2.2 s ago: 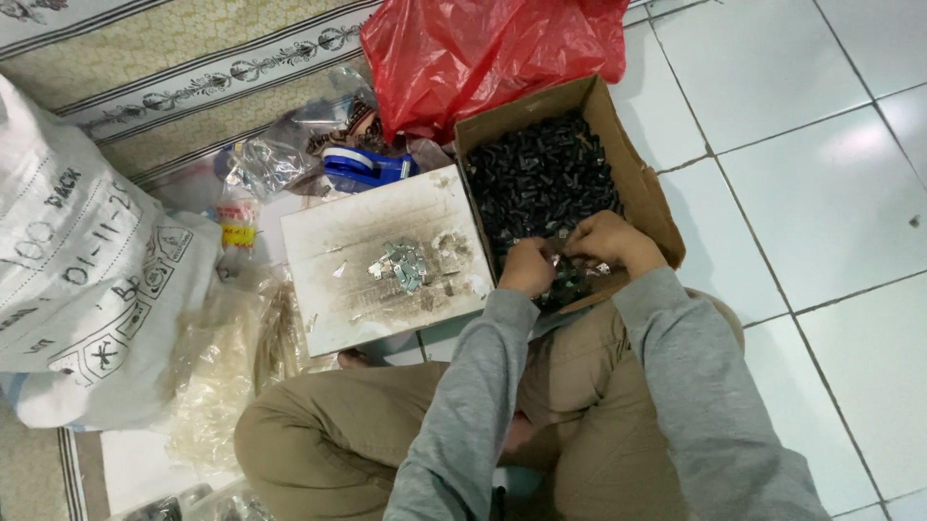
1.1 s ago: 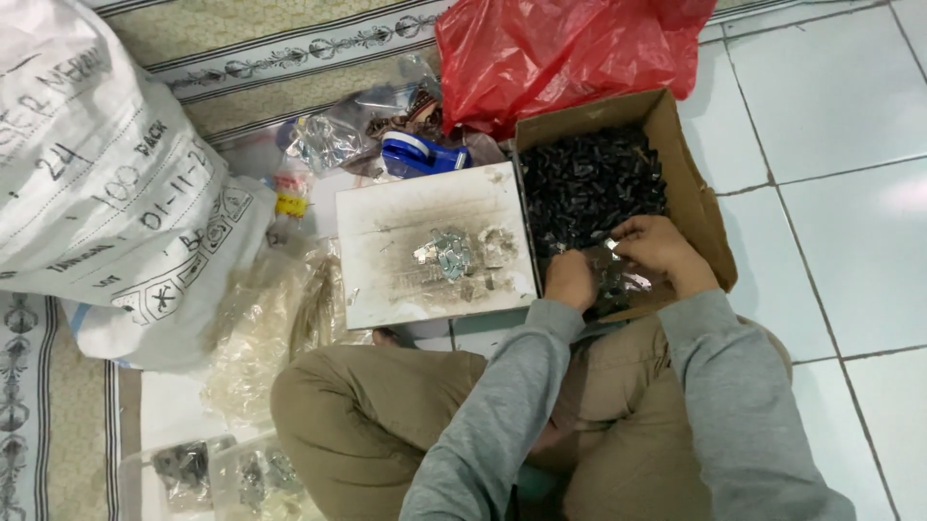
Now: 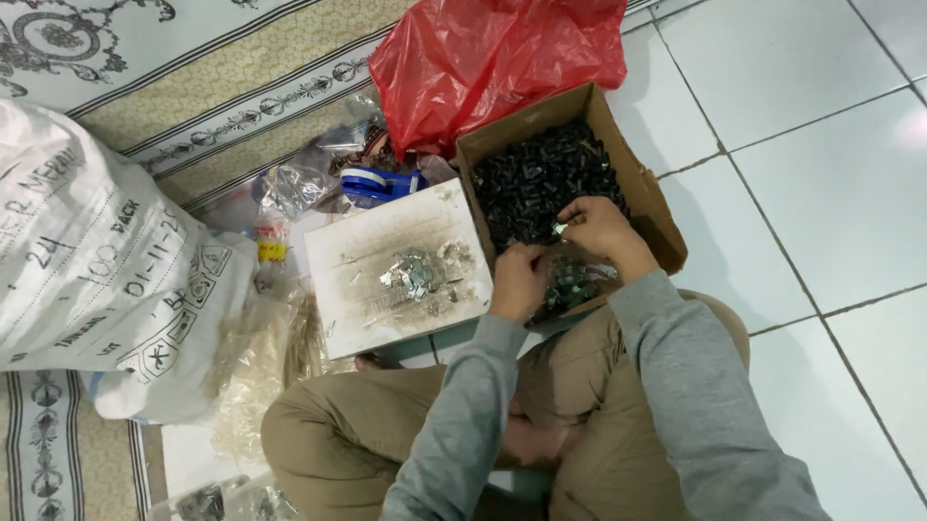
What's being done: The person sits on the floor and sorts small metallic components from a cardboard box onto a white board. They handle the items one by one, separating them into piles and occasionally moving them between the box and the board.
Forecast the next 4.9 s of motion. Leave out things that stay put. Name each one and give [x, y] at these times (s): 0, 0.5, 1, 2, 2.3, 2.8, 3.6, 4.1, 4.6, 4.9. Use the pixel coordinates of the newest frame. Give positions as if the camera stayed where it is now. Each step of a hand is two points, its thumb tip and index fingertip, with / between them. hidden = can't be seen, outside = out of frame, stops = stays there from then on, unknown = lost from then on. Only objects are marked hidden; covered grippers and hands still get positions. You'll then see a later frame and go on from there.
small clear plastic bag: hidden hidden hidden hidden hidden hidden [279, 321] [386, 321] [406, 330] [403, 331]
small shiny metal piece: [559, 229] [437, 252] hidden hidden hidden hidden hidden hidden hidden hidden
left hand: [542, 255]/[548, 257] [387, 275]/[387, 271] [408, 287]/[390, 255] [453, 342]/[446, 358] [448, 383]/[452, 387] [297, 332]/[305, 327] [267, 317]/[275, 322] [372, 322]/[380, 320] [412, 341]/[401, 329] [400, 335]/[401, 327]
right hand: [565, 233]/[562, 219] [444, 258]/[437, 246] [427, 271]/[412, 248] [464, 330]/[454, 301] [498, 342]/[501, 354] [464, 390]/[482, 384] [440, 393]/[445, 391] [404, 329]/[407, 320] [422, 320]/[412, 322] [405, 333]/[404, 323]

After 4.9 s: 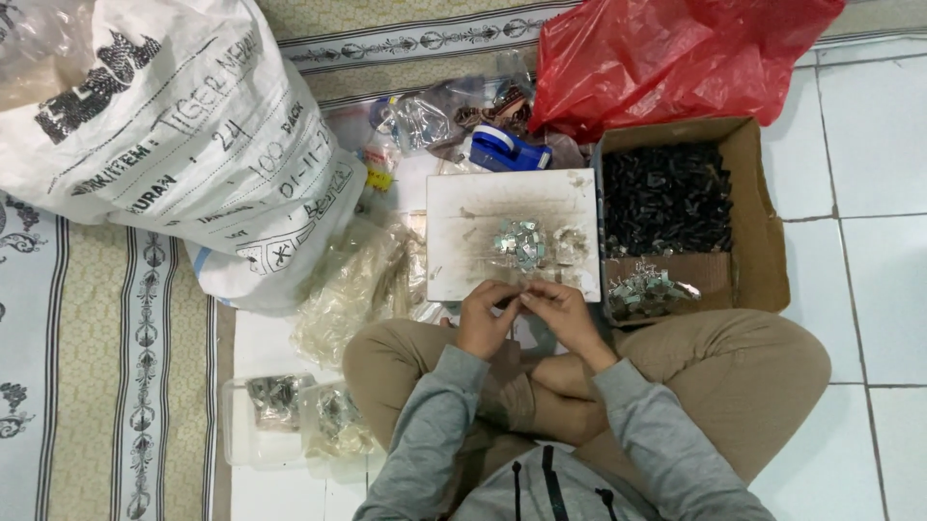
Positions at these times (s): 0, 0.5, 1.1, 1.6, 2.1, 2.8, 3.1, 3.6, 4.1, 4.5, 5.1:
small clear plastic bag: [520, 294] [520, 299] [519, 295] [522, 297] [527, 299] [528, 296] [524, 295] [521, 299] [477, 257] [480, 251] [484, 252]
left hand: [520, 297]/[523, 290] [523, 304]/[517, 299] [520, 302]/[516, 293] [520, 300]/[523, 287] [540, 327]/[536, 284] [544, 319]/[531, 281] [539, 317]/[530, 281] [535, 313]/[521, 280] [493, 264]/[475, 240] stops
right hand: [519, 295]/[517, 285] [522, 292]/[514, 290] [526, 296]/[525, 287] [529, 300]/[523, 292] [541, 298]/[541, 292] [541, 294]/[544, 283] [529, 305]/[528, 296] [527, 302]/[525, 303] [535, 266]/[549, 241] [506, 262]/[515, 223] [519, 251]/[518, 232]

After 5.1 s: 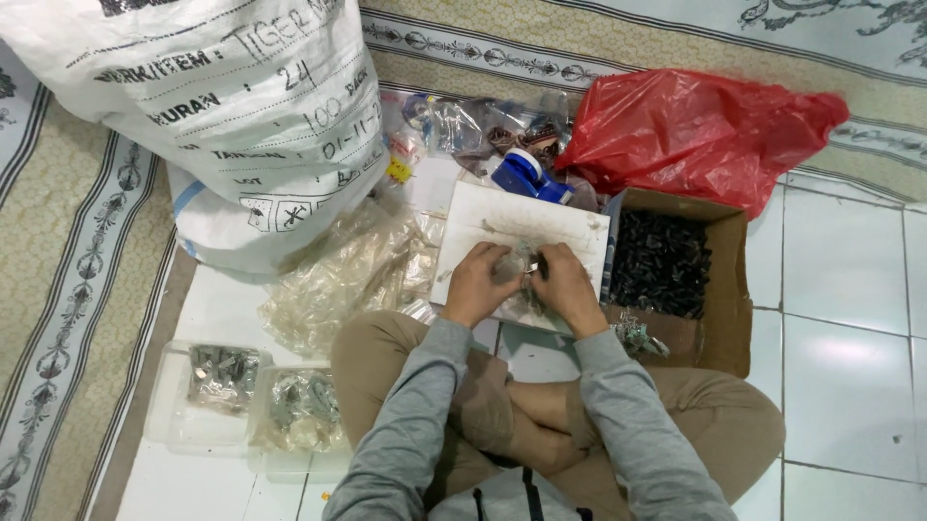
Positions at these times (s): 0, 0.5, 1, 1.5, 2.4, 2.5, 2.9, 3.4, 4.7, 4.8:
small clear plastic bag: [510, 266] [513, 269] [513, 268] [512, 268] [512, 268] [509, 268] [496, 256] [494, 254] [503, 261] [503, 264]
pile of small silver metal pieces: [533, 266] [539, 264] [538, 254] [540, 273] [533, 274] [532, 276] [535, 278] [519, 267] [520, 291] [520, 291]
left hand: [523, 276]/[509, 251] [526, 278]/[510, 252] [529, 279]/[513, 253] [526, 278]/[515, 253] [529, 275]/[517, 250] [527, 277]/[516, 250] [513, 259]/[499, 238] [506, 258]/[494, 237] [514, 270]/[505, 246] [517, 270]/[507, 246]
right hand: [535, 275]/[537, 257] [551, 267]/[552, 244] [533, 255]/[546, 234] [526, 272]/[531, 247] [533, 266]/[525, 247] [540, 264]/[537, 245] [534, 307]/[553, 282] [517, 267]/[516, 234] [537, 273]/[541, 262] [543, 259]/[549, 250]

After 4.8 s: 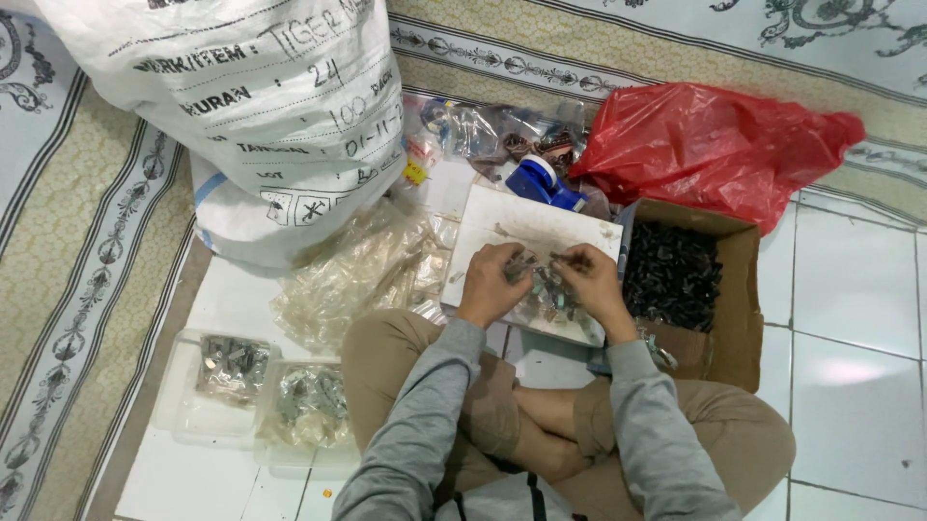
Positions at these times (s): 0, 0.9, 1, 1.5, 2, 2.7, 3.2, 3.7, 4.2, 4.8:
pile of small silver metal pieces: [549, 291] [549, 291] [549, 291] [549, 291] [549, 291] [540, 277] [530, 281] [545, 278] [539, 284] [540, 291]
right hand: [556, 264]/[563, 255] [536, 254]/[542, 249] [537, 256]/[541, 250] [528, 264]/[522, 252] [561, 310]/[593, 285] [542, 277]/[552, 258] [539, 278]/[540, 273] [540, 292]/[553, 269] [542, 283]/[548, 270] [542, 280]/[545, 272]

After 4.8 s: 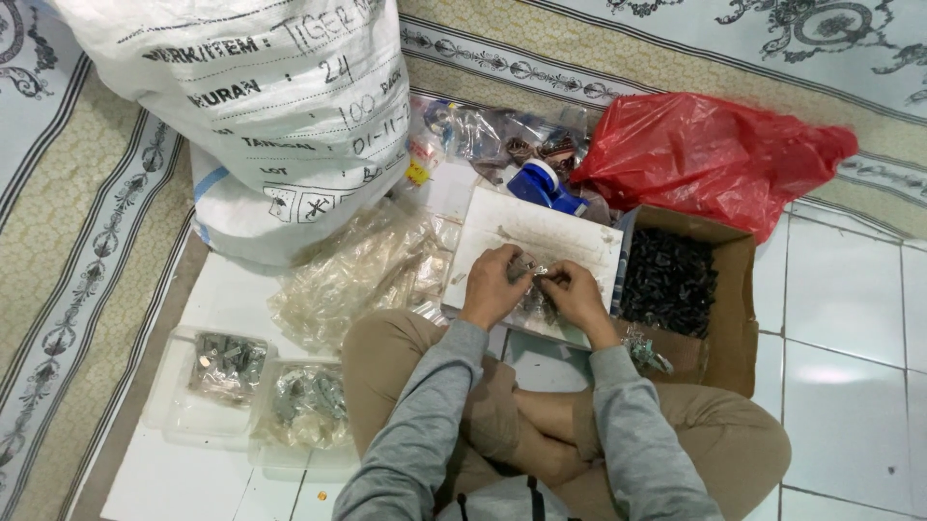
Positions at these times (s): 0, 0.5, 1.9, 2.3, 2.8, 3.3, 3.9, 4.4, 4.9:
pile of small silver metal pieces: [537, 295] [537, 295] [537, 274] [534, 286] [542, 291] stops
right hand: [543, 284]/[546, 276] [558, 267]/[564, 260] [531, 285]/[537, 247] [542, 278]/[540, 275] [552, 302]/[547, 281] [554, 295]/[551, 280] [548, 296]/[541, 275] [555, 286]/[556, 280] [549, 249]/[553, 242]

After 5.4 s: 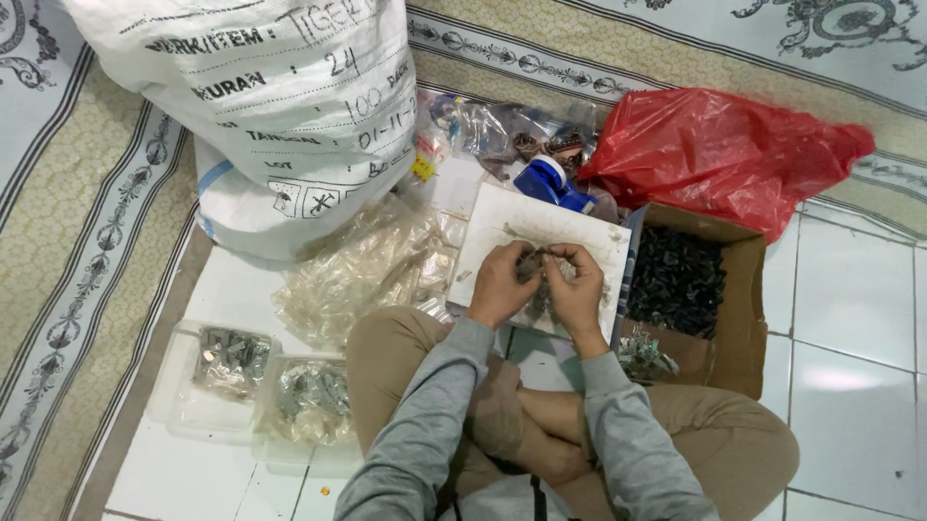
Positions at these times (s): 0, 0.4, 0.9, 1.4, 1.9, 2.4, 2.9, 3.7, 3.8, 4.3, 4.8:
pile of small silver metal pieces: [542, 301] [542, 301] [542, 301] [542, 301] [563, 292] stops
right hand: [549, 257]/[550, 251] [567, 273]/[571, 256] [552, 302]/[550, 297] [555, 288]/[557, 280] [560, 316]/[572, 281] [563, 296]/[564, 275] [575, 277]/[579, 259] [562, 313]/[576, 301] [564, 310]/[568, 299] [559, 301]/[564, 297] [555, 278]/[556, 267]

